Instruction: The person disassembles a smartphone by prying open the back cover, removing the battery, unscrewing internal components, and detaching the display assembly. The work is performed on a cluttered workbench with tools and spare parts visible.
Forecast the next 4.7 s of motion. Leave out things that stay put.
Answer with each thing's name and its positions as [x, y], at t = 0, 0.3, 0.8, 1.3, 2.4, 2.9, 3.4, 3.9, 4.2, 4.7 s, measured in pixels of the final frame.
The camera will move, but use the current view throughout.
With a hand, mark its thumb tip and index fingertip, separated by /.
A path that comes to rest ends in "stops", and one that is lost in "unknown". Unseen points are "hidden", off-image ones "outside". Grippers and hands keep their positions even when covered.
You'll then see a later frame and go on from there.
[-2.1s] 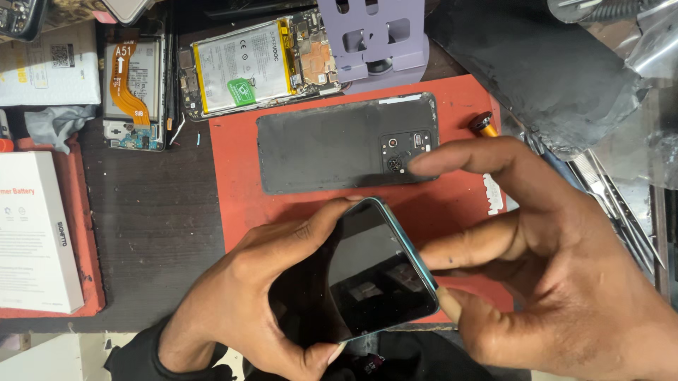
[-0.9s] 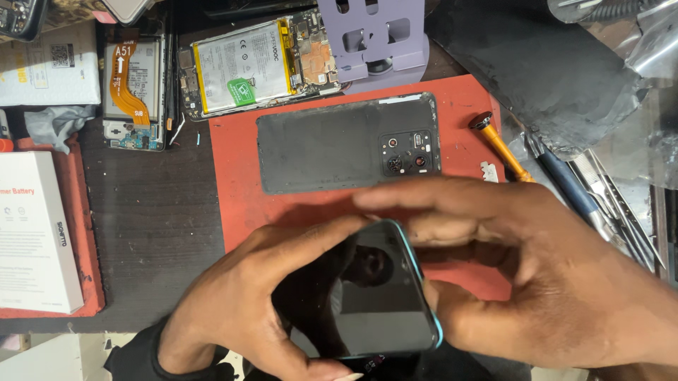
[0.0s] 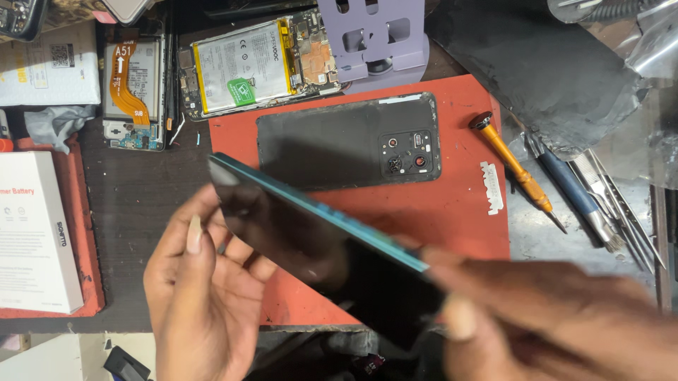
smartphone body with battery: [323, 254] [241, 251] [250, 253] [247, 257] [250, 254] [252, 252] [241, 229] [217, 211] [221, 247] [227, 282]
teal phone frame: [323, 238] [239, 253] [250, 255] [247, 259] [248, 256] [248, 255] [199, 235] [186, 226] [211, 258] [227, 282]
black motherboard cover plate: hidden hidden [318, 287] [319, 297] hidden hidden hidden hidden hidden [312, 317]
black adhesive sheet: hidden hidden [215, 200] [211, 204] [218, 208] [223, 209] [228, 210] [222, 206] [202, 207] [187, 244]
left hand: [197, 238]/[218, 198] [186, 202]/[174, 173] [220, 234]/[186, 188] [225, 252]/[182, 197] [214, 268]/[195, 205] [209, 212]/[199, 207] [174, 246]/[216, 210] [202, 228]/[226, 199] [104, 220]/[187, 194] [103, 317]/[129, 214]
right hand: [459, 305]/[456, 260] [352, 354]/[345, 326] [351, 348]/[348, 321] [336, 348]/[335, 326] [300, 302]/[295, 269] [259, 301]/[280, 300] [176, 214]/[168, 232] [198, 244]/[207, 208] [231, 310]/[261, 236] [302, 368]/[331, 269]

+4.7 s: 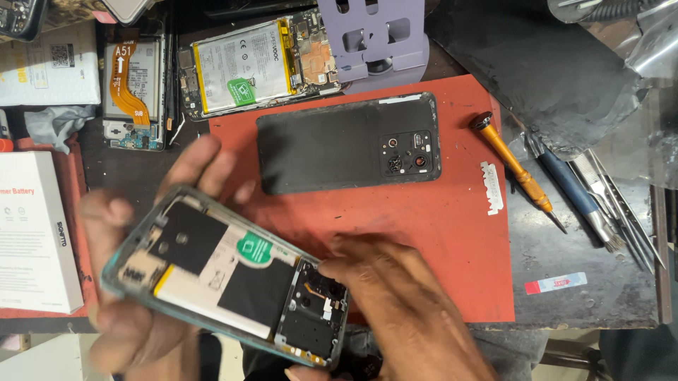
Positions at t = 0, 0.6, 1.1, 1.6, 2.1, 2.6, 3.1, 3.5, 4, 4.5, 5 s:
smartphone body with battery: [228, 277] [348, 268] [349, 266] [349, 266] [349, 266] [349, 265] [349, 264] [348, 264] [348, 264] [337, 270] [307, 303]
teal phone frame: [228, 277] [350, 269] [350, 266] [349, 268] [349, 268] [349, 267] [349, 265] [348, 264] [348, 264] [337, 270] [307, 301]
black motherboard cover plate: [312, 312] [405, 272] [407, 264] [407, 263] [407, 263] [407, 262] [409, 255] [410, 248] [406, 242] [399, 263] [322, 233]
black adhesive sheet: [188, 239] [286, 263] [288, 259] [287, 259] [287, 259] [287, 259] [288, 258] [288, 259] [288, 258] hidden hidden
left hand: [104, 311]/[130, 209] [306, 322]/[286, 269] [305, 319]/[297, 266] [304, 324]/[297, 265] [304, 325]/[291, 258] [310, 313]/[294, 253] [308, 311]/[297, 257] [309, 309]/[294, 264] [312, 311]/[295, 261] [291, 342]/[266, 224] [250, 285]/[274, 281]
right hand: [303, 365]/[331, 265] [427, 325]/[410, 244] [423, 325]/[421, 273] [429, 334]/[424, 278] [419, 331]/[426, 273] [408, 325]/[416, 275] [403, 306]/[401, 268] [409, 307]/[399, 257] [408, 290]/[385, 256] [417, 308]/[387, 220] [368, 286]/[338, 240]

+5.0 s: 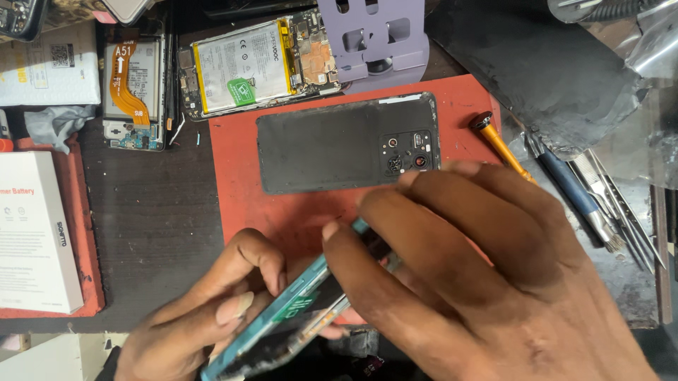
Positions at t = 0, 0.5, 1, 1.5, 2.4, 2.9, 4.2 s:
smartphone body with battery: [309, 305] [270, 271] [267, 240] [269, 244] [269, 244] [256, 238] [254, 249]
teal phone frame: [309, 303] [267, 266] [271, 235] [272, 238] [273, 238] [262, 236] [260, 245]
black motherboard cover plate: [325, 234] [225, 194] [235, 184] [232, 191] [235, 194] [220, 193] [220, 204]
left hand: [251, 287]/[275, 282] [294, 317]/[179, 148] [306, 293]/[190, 147] [312, 307]/[180, 151] [315, 305]/[185, 148] [286, 294]/[182, 147] [316, 315]/[172, 158]
right hand: [372, 288]/[342, 242] [357, 308]/[337, 273] [358, 324]/[359, 318] [361, 305]/[361, 292] [351, 305]/[331, 266] [315, 321]/[310, 295] [321, 330]/[320, 302]

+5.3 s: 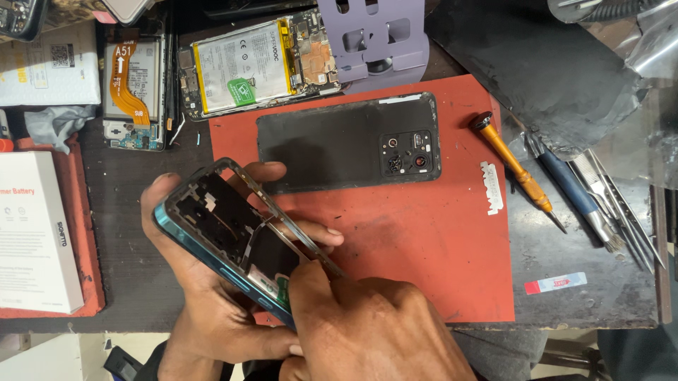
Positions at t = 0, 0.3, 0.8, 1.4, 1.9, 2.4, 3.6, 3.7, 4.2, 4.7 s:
smartphone body with battery: [246, 254] [243, 255] [246, 249] [227, 253] [231, 253] [224, 266] [247, 273] [249, 273] [256, 271] [259, 270]
teal phone frame: [254, 252] [254, 252] [256, 249] [285, 239] [333, 202] [360, 148] [369, 145] stops
black motherboard cover plate: [214, 212] [212, 210] [214, 207] [200, 202] [194, 200] [207, 203] [241, 212] [244, 210] [253, 207] [261, 205]
black adhesive sheet: hidden hidden hidden hidden [266, 318] [238, 340] [242, 349] [244, 345] [246, 342] [248, 341]
left hand: [314, 329]/[169, 175] [318, 335]/[174, 175] [296, 331]/[180, 157] [285, 295]/[183, 149] [242, 260]/[166, 150] [44, 273]/[184, 165] [87, 270]/[235, 163] [97, 277]/[231, 171] [119, 271]/[245, 172] [123, 256]/[256, 166]
right hand: [314, 348]/[321, 278] [308, 346]/[321, 283] [309, 348]/[316, 294] [310, 317]/[327, 302] [359, 278]/[394, 265] [394, 208]/[395, 203] [248, 327]/[263, 247] [244, 316]/[259, 247] [256, 311]/[269, 247] [274, 285]/[283, 246]

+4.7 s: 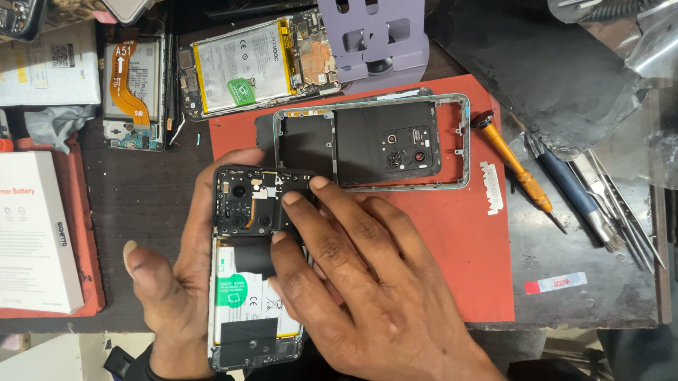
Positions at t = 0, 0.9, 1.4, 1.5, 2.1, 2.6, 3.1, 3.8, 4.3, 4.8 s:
smartphone body with battery: [261, 269] [257, 273] [229, 266] [224, 264] [244, 266] [251, 267] [232, 259] [303, 269] [309, 274] [311, 274]
black motherboard cover plate: [263, 203] [347, 169] [373, 150] [366, 150] [371, 145] stops
black adhesive sheet: [249, 340] [235, 348] [216, 344] [214, 342] [233, 339] [241, 339] [240, 332] [368, 275] [374, 278] [377, 278]
left hand: [124, 254]/[257, 164] [96, 272]/[261, 167] [51, 238]/[214, 148] [59, 237]/[206, 143] [89, 256]/[225, 164] [100, 254]/[237, 154] [66, 236]/[198, 139] [260, 326]/[226, 222] [260, 319]/[230, 235] [263, 319]/[233, 233]
right hand: [275, 284]/[284, 245] [402, 179]/[426, 149] [401, 142]/[406, 103] [390, 141]/[394, 100] [279, 295]/[290, 240] [273, 296]/[285, 227] [296, 292]/[320, 257] [435, 243]/[444, 211] [516, 185]/[528, 163] [519, 204]/[535, 186]

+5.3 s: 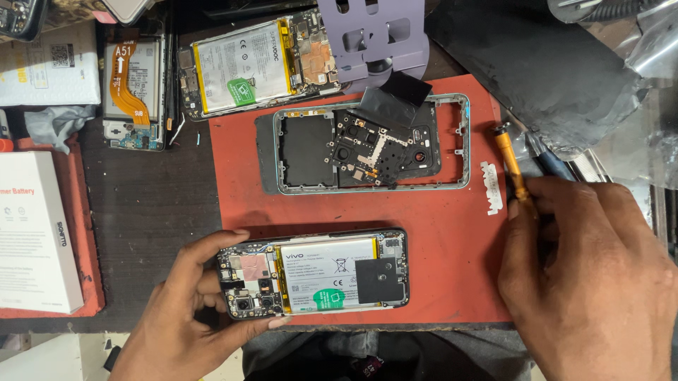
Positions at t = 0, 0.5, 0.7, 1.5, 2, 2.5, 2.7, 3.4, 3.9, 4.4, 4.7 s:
smartphone body with battery: [312, 275] [323, 271] [324, 270] [326, 271] [331, 271] [329, 268] [329, 266] [334, 260] stops
orange screwdriver: [518, 182] [440, 317] [408, 287] [405, 275] [405, 271] [427, 260] [430, 261] [545, 312] [421, 272] [442, 293] [461, 312]
black adhesive sheet: [378, 280] [386, 277] [382, 280] [385, 275] [395, 267] [403, 260] [402, 263] [406, 271] [409, 277] [411, 282] [421, 292]
left hand: [265, 317]/[234, 233] [278, 323]/[253, 224] [282, 321]/[255, 220] [282, 324]/[255, 227] [292, 320]/[257, 234] [291, 319]/[257, 232] [288, 319]/[255, 229] [410, 310]/[391, 245] [335, 307]/[298, 230] [332, 305]/[287, 229] [330, 308]/[293, 229]
right hand: [522, 210]/[542, 193] [425, 301]/[431, 271] [375, 299]/[407, 258] [381, 288]/[406, 265] [399, 276]/[426, 265] [418, 265]/[435, 248] [417, 259]/[433, 252] [504, 273]/[491, 276] [418, 279]/[425, 261] [436, 289]/[443, 291] [449, 292]/[456, 298]

